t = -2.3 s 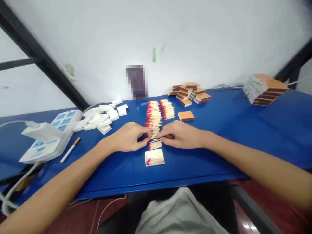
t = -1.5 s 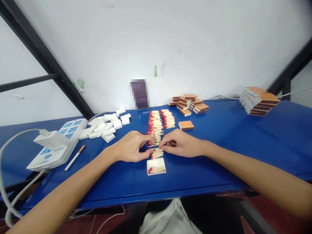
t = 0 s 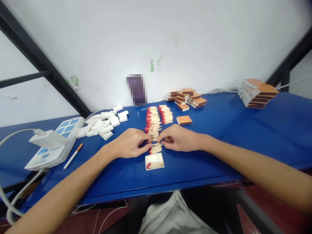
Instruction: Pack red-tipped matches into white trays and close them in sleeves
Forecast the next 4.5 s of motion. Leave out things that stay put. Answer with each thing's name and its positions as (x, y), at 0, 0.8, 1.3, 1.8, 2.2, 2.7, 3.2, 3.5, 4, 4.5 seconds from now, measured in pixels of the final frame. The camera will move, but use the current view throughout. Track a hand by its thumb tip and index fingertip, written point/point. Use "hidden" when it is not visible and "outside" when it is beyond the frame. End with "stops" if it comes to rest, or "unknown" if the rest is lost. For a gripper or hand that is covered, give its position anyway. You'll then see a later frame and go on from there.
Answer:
right hand: (165, 144)/(158, 146) (160, 151)/(160, 149) (160, 153)/(158, 147) (158, 150)/(159, 149) (159, 147)/(159, 149) stops

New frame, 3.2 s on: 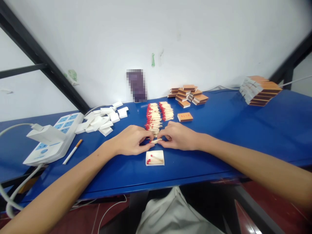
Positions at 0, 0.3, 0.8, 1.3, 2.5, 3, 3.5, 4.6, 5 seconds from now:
white matchbox tray: (155, 158) (155, 158) (155, 158) (155, 158) (155, 158) (155, 158) (155, 158) (156, 153) (157, 151)
small bunch of red-tipped matches: (156, 141) (156, 141) (156, 140) (156, 140) (155, 148) (156, 152) stops
left hand: (153, 144)/(151, 144) (153, 144)/(151, 143) (153, 143)/(151, 143) (153, 143)/(151, 143) (151, 153)/(147, 154) (150, 156)/(152, 157) (149, 157)/(149, 158) (157, 161)/(154, 154) (158, 157)/(157, 152)
right hand: (160, 142)/(161, 143) (161, 142)/(162, 143) (160, 142)/(163, 142) (160, 142)/(164, 143) (161, 152)/(163, 152) (161, 156)/(166, 155) (161, 154)/(164, 153) (162, 154)/(166, 154) (166, 149)/(166, 153)

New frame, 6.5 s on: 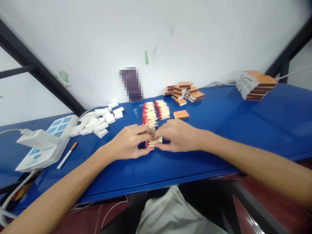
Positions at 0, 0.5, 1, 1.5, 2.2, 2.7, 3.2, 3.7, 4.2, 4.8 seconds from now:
white matchbox tray: (154, 142) (154, 140) (154, 140) (154, 139) (154, 141) (155, 143) (154, 144) (154, 147) (150, 151) (150, 151)
small bunch of red-tipped matches: (154, 143) (153, 141) (154, 141) (153, 141) (153, 142) (153, 144) (153, 145) (155, 148) (151, 152) (151, 152)
left hand: (152, 146)/(152, 143) (152, 145)/(151, 141) (153, 145)/(152, 141) (153, 144)/(152, 140) (155, 148)/(153, 141) (156, 150)/(153, 143) (156, 152)/(153, 145) (152, 148)/(152, 142) (139, 137)/(132, 140) (139, 139)/(133, 141)
right hand: (156, 146)/(159, 144) (158, 142)/(161, 142) (159, 143)/(160, 141) (162, 141)/(162, 141) (158, 143)/(160, 143) (157, 145)/(161, 146) (158, 147)/(163, 149) (158, 134)/(162, 139) (160, 134)/(160, 137) (158, 136)/(156, 138)

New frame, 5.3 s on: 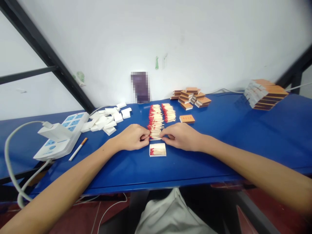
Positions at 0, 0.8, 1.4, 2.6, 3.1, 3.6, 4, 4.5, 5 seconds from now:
left hand: (146, 139)/(141, 141) (146, 140)/(141, 143) (147, 141)/(141, 142) (151, 138)/(142, 142) (153, 138)/(143, 142) (153, 140)/(141, 141) (153, 142)/(141, 141) (153, 141)/(141, 142) (153, 136)/(144, 142)
right hand: (165, 138)/(164, 141) (166, 138)/(169, 141) (165, 140)/(168, 143) (167, 140)/(161, 143) (167, 139)/(161, 142) (166, 141)/(159, 144) (166, 140)/(160, 145) (167, 141)/(158, 144) (166, 141)/(157, 141)

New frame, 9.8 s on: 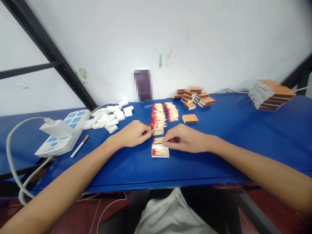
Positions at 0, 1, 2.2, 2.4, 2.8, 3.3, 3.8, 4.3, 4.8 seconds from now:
right hand: (166, 145)/(165, 149) (167, 138)/(162, 140) (167, 138)/(162, 140) (167, 138)/(159, 137) (166, 139)/(159, 138) (166, 139)/(160, 137) (167, 138)/(158, 136) (167, 139)/(160, 138) (168, 135)/(164, 136)

